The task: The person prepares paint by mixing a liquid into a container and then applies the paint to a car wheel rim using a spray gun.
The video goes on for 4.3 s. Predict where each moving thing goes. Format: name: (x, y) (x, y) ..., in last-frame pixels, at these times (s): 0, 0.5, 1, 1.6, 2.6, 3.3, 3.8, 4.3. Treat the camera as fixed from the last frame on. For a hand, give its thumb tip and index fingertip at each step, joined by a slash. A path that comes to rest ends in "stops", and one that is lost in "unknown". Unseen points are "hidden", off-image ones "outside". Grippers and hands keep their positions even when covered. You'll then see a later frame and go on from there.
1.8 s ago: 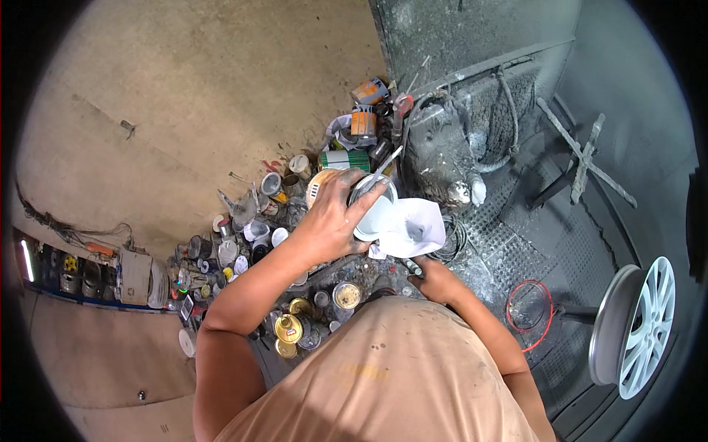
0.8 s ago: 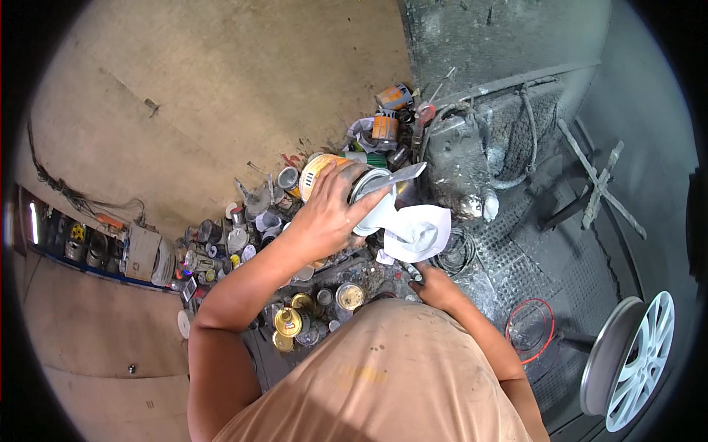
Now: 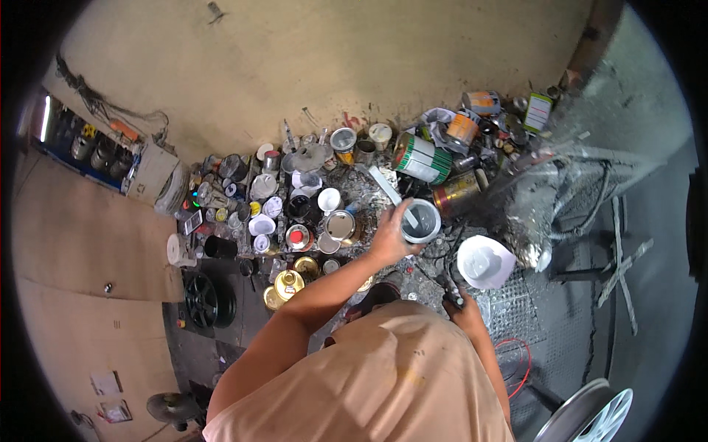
open orange-labelled paint can with stir stick: (418, 221) (366, 187) (351, 191) stops
spray gun with paint cup: (456, 285) (468, 287) (455, 266) (442, 256) (444, 260) stops
white paper paint strainer: (486, 262) (505, 272) (492, 242) (476, 228) (482, 239) (490, 245) stops
left hand: (420, 248)/(409, 200) (378, 207)/(365, 186) (325, 224)/(318, 216) (305, 245)/(293, 240) stops
right hand: (446, 304)/(454, 288) (452, 305)/(456, 299) (444, 283)/(446, 277) (433, 275)/(436, 270) stops

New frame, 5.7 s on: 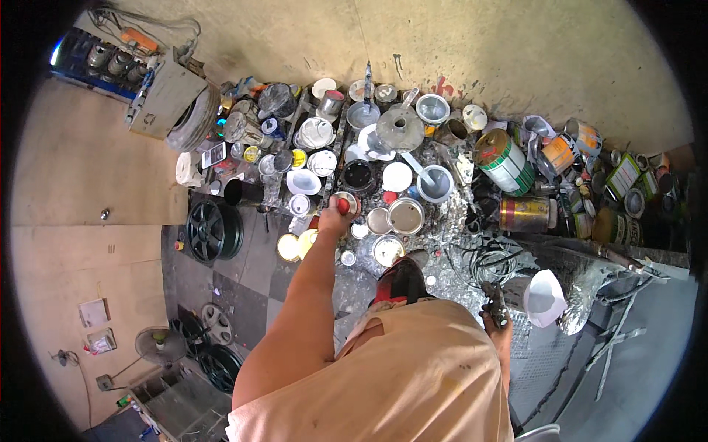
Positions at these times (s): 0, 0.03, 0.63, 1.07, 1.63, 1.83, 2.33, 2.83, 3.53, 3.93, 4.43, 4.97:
spray gun with paint cup: (502, 301) (502, 300) (502, 300) (504, 301) (515, 313) (534, 323) (604, 331) (615, 289) (622, 277) (622, 283) stops
white paper paint strainer: (544, 298) (544, 298) (544, 297) (546, 297) (559, 318) (575, 334) (627, 355) (637, 315) (644, 292) (648, 298) stops
metal can with red spout: (345, 206) (343, 206) (342, 207) (340, 206) (344, 205) (333, 209) (333, 207) (337, 249) (407, 259) (521, 291) (534, 367) (494, 388)
red plastic cap: (343, 204) (341, 205) (344, 203) (346, 204) (372, 200) stops
red air hose: hidden hidden hidden hidden hidden hidden (492, 385) (479, 283) (477, 267) (474, 280) stops
left hand: (347, 213)/(330, 202) (349, 213)/(332, 202) (349, 215)/(333, 202) (353, 212)/(336, 199) (368, 221)/(355, 209) (347, 217)/(330, 218) (352, 204)/(324, 204) (349, 261)/(331, 237) (413, 257)/(417, 239) (500, 315)/(531, 265) (511, 371)/(554, 351) (475, 395)/(512, 377)
right hand: (484, 313)/(487, 306) (484, 313)/(487, 306) (485, 313)/(488, 306) (486, 315)/(489, 308) (495, 323)/(499, 317) (508, 334)/(510, 328) (593, 328)/(592, 324) (627, 267)/(621, 261) (614, 260)/(608, 256) (531, 329)/(568, 297) (524, 384)/(538, 378) (503, 391)/(506, 387)

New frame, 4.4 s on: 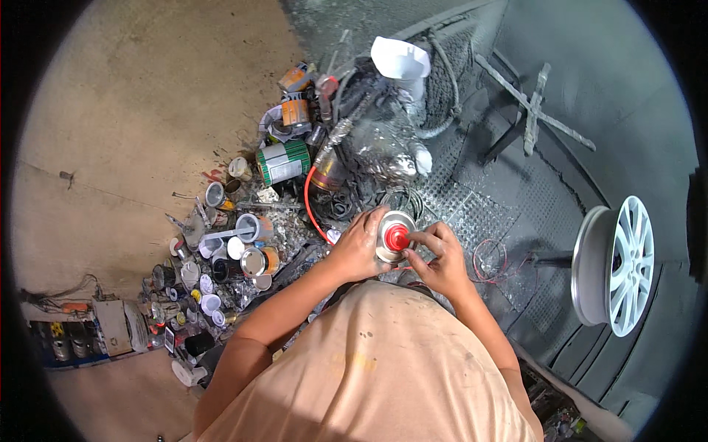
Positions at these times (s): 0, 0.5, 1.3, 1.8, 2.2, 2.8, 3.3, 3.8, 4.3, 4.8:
metal can with red spout: (396, 236) (401, 287) (350, 306) (354, 321) (364, 327) (368, 315) (350, 286) (374, 214) (458, 66) (437, 36)
left hand: (392, 262)/(389, 207) (384, 311)/(415, 262) (369, 290)/(374, 284) (371, 301)/(370, 304) (383, 316)/(383, 321) (372, 304)/(373, 309) (334, 272)/(349, 279) (344, 200)/(366, 198) (381, 259)/(378, 249) (376, 275)/(375, 272)
right hand: (411, 256)/(414, 238) (413, 280)/(414, 275) (359, 318)/(363, 311) (351, 334)/(351, 330) (356, 348)/(356, 340) (359, 319)/(360, 317) (295, 243)/(312, 188) (378, 246)/(379, 187) (468, 95)/(465, 36) (454, 56)/(432, 8)

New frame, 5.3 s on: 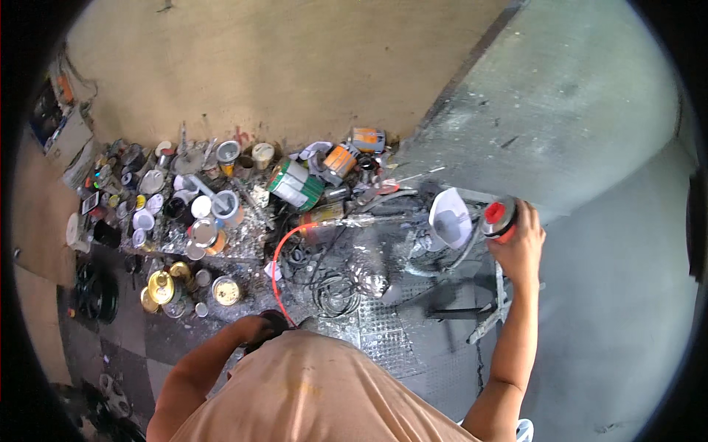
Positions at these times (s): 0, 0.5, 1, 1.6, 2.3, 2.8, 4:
spray gun with paint cup: (420, 227) (420, 227) (420, 227) (420, 227) (425, 224) (425, 237) (313, 375)
white paper paint strainer: (450, 218) (450, 218) (450, 218) (450, 218) (450, 218) (456, 227) (351, 384)
metal can with red spout: (501, 219) (403, 267) (246, 283) (174, 241) stops
red air hose: (274, 271) (274, 271) (274, 271) (274, 271) (274, 271) (281, 262) (342, 419)
left hand: (272, 334)/(270, 330) (304, 317)/(313, 279) (244, 302)/(255, 255) (176, 253)/(171, 231) (202, 296)/(199, 294) (210, 309)/(212, 304) (318, 340)/(317, 349)
right hand: (497, 242)/(521, 199) (399, 298)/(427, 243) (254, 306)/(266, 258) (306, 328)/(318, 318) (412, 214)/(423, 224) (417, 218)/(420, 216) (297, 381)/(313, 367)

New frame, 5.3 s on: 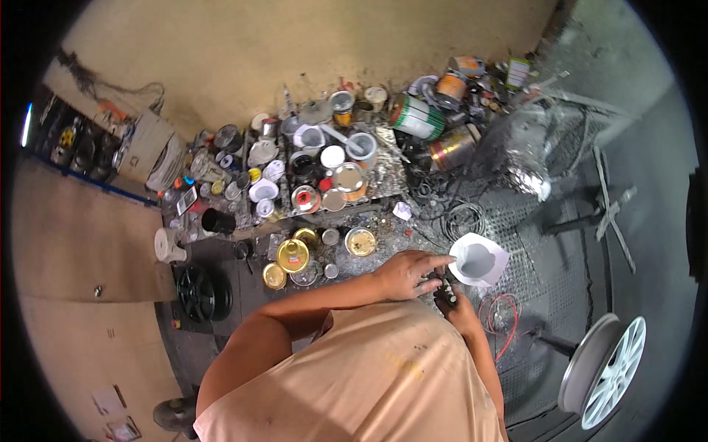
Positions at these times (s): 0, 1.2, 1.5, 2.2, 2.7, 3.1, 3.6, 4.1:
spray gun with paint cup: (449, 287) (440, 293) (441, 295) (517, 294) (582, 328) (597, 404) (615, 417) (617, 408)
white paper paint strainer: (478, 260) (362, 142) (362, 142) (362, 142) (362, 142) hidden hidden hidden
red air hose: (512, 331) (489, 363) (472, 372) (498, 349) (533, 379) outside (522, 402) (516, 392)
left hand: (437, 281)/(446, 258) (422, 279)/(417, 284) (425, 283)/(422, 289) (423, 307)/(426, 301) (450, 299)/(447, 298) (499, 293)/(493, 285) (547, 311)/(545, 307) (592, 314)/(587, 317)
right hand: (437, 302)/(442, 283) (422, 306)/(431, 298) (422, 308)/(429, 303) (493, 297)/(497, 293) (563, 336)/(568, 325) (583, 407)/(586, 398) (613, 409)/(610, 408) (616, 401)/(613, 399)

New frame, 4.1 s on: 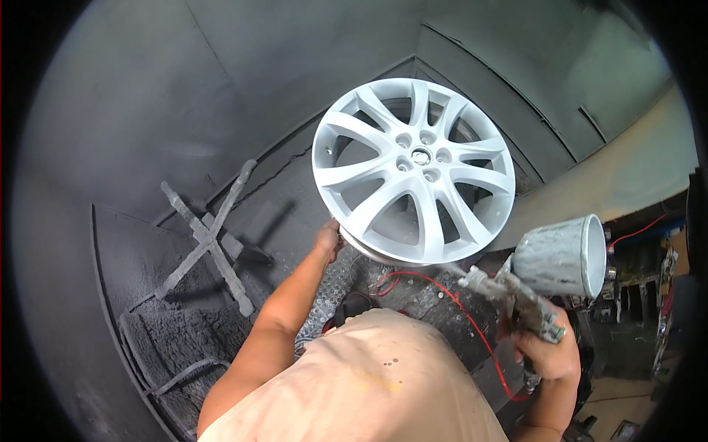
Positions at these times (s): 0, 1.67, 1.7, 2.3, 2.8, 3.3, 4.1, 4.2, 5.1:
spray gun with paint cup: (529, 287) (574, 147) (568, 138) (534, 101) (522, 83) (521, 81) (516, 69) (508, 67) (496, 55)
silver car wheel rim: (415, 170) (439, 163) (439, 162) (440, 158) (439, 156) (435, 155) (437, 147) (436, 149) (434, 143)
red air hose: (470, 318) (552, 272) (551, 267) (532, 259) (535, 247) (535, 248) (537, 235) (539, 231) (535, 218)
left hand: (338, 219)/(344, 219) (387, 247)/(392, 248) (383, 244)/(388, 245) (365, 222)/(368, 220) (372, 229)/(375, 228) (395, 244)/(398, 245) (373, 219)/(374, 217) (376, 224)/(377, 223) (369, 222)/(371, 221)
right hand: (515, 340)/(507, 309) (569, 184)/(556, 172) (564, 172)/(552, 162) (525, 122)/(522, 120) (513, 105)/(514, 109) (515, 101)/(514, 104) (509, 89)/(509, 93) (505, 86)/(505, 89) (492, 73)/(493, 76)

